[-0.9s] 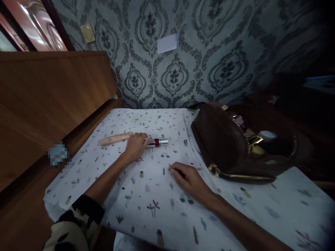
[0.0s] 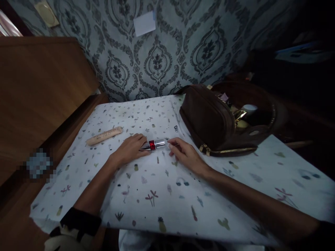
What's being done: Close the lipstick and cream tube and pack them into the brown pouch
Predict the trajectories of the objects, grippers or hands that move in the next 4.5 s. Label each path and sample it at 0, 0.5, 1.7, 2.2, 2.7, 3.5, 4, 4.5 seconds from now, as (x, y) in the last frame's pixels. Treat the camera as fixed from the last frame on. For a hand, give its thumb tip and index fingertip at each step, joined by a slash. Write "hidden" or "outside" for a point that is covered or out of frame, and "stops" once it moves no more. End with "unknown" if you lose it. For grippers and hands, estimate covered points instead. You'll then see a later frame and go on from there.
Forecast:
silver and red lipstick: (149, 146) (162, 147) (158, 146) (157, 146) (158, 146) (159, 148) stops
left hand: (152, 151)/(145, 147) (162, 153)/(157, 144) (156, 152)/(152, 145) (156, 151)/(151, 145) (156, 151)/(152, 145) (155, 152)/(152, 146) (155, 153)/(153, 146) (163, 156)/(152, 146)
right hand: (168, 145)/(167, 144) (170, 133)/(168, 145) (167, 139)/(168, 136) (166, 141)/(166, 136) (168, 138)/(168, 142) (170, 137)/(166, 139) (167, 142)/(165, 141) (166, 142)/(165, 142)

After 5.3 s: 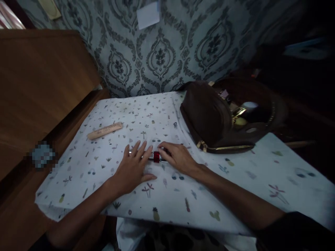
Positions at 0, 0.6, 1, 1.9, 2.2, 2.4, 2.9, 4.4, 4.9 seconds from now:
silver and red lipstick: (152, 156) (148, 162) (170, 142) (252, 67) (250, 83) (237, 90) (232, 94) (219, 101) (213, 102)
left hand: (155, 176)/(152, 148) (137, 165)/(143, 156) unknown
right hand: (158, 150)/(157, 150) (162, 149)/(159, 151) (175, 156)/(168, 148) (180, 157)/(171, 155) (179, 158)/(171, 155) (179, 158)/(170, 155) (179, 158)/(170, 155) (178, 159)/(172, 158) (178, 159)/(171, 158)

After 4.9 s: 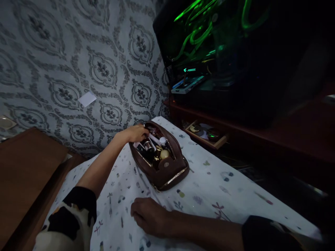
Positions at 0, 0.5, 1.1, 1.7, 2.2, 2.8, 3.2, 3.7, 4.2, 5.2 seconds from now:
large peach cream tube: hidden hidden hidden hidden hidden (66, 213) (49, 231) outside (36, 244) (52, 237)
left hand: (144, 136)/(148, 137) (157, 151)/(159, 154) (147, 135)/(150, 133) (149, 136)/(146, 134) (144, 125)/(140, 130) (76, 187)/(76, 188) (82, 194)/(81, 193) (84, 222)/(83, 210) (79, 213)/(78, 204) (88, 211)/(88, 205)
right hand: (135, 218)/(131, 219) (136, 217)/(131, 218) (136, 217)/(132, 219) (136, 218)/(133, 221) (137, 217)/(132, 218) (134, 211)/(131, 214) (129, 212)/(131, 213) (128, 214)/(132, 213) (121, 212)/(124, 211) (123, 213)/(126, 213)

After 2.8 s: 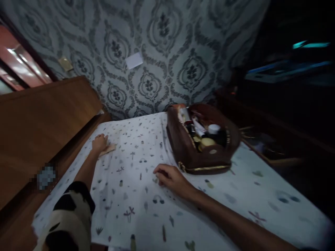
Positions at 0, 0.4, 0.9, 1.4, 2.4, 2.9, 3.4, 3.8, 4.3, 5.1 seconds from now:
large peach cream tube: (106, 149) (101, 154) (99, 164) (104, 152) (111, 155) (112, 160) (123, 170) (137, 170) (143, 168) (140, 171)
left hand: (108, 137)/(107, 137) (110, 143)/(109, 143) (110, 162)/(110, 155) (107, 155)/(107, 149) (114, 157)/(114, 153) (112, 167)/(115, 160) (124, 171)/(127, 165) (138, 176)/(142, 166) (146, 170)/(142, 166) (139, 177)/(139, 172)
right hand: (156, 174)/(153, 176) (153, 173)/(153, 175) (152, 175)/(153, 176) (146, 170)/(147, 171) (148, 171)/(148, 173) (148, 171)/(148, 173) (148, 171)/(147, 173) (145, 174)/(146, 170) (149, 162)/(151, 167) (146, 175)/(144, 158)

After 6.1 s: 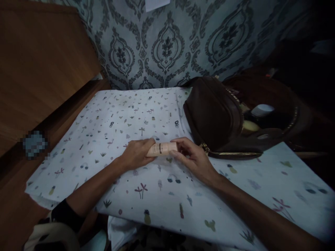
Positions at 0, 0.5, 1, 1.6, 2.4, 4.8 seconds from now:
large peach cream tube: (157, 149) (157, 150) (156, 152) (159, 143) (261, 101) (250, 103)
left hand: (154, 154)/(152, 148) (154, 153)/(152, 148) (157, 151)/(159, 147) (154, 147)/(152, 141) (261, 111)/(234, 96) (213, 79)/(207, 74)
right hand: (171, 150)/(171, 145) (172, 148)/(170, 147) (171, 149)/(173, 153) (187, 143)/(182, 137) (285, 108)/(262, 85) (264, 78)/(247, 80)

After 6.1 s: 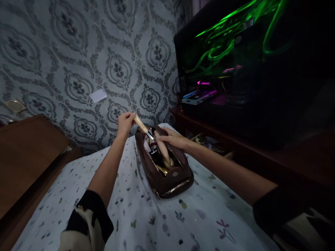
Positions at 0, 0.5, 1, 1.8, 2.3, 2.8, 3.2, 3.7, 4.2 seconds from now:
large peach cream tube: (162, 147) (162, 147) (162, 146) (163, 148) (162, 147) (159, 145) (159, 145) (158, 144) (156, 143)
slim beige tube with silver cap: (143, 127) (153, 140) stops
left hand: (137, 114)/(137, 119) (142, 128)/(145, 128) (150, 130)/(150, 132) (145, 146)/(150, 138) (160, 164)/(156, 143) (170, 170)/(166, 153) (164, 164)/(165, 155) (163, 161)/(167, 164) (161, 162)/(166, 159)
right hand: (157, 137)/(155, 131) (158, 137)/(155, 131) (157, 138)/(156, 131) (154, 135)/(154, 129) (158, 137)/(156, 130) (162, 143)/(159, 134) (164, 148)/(159, 138) (162, 146)/(161, 142) (156, 145)/(158, 142)

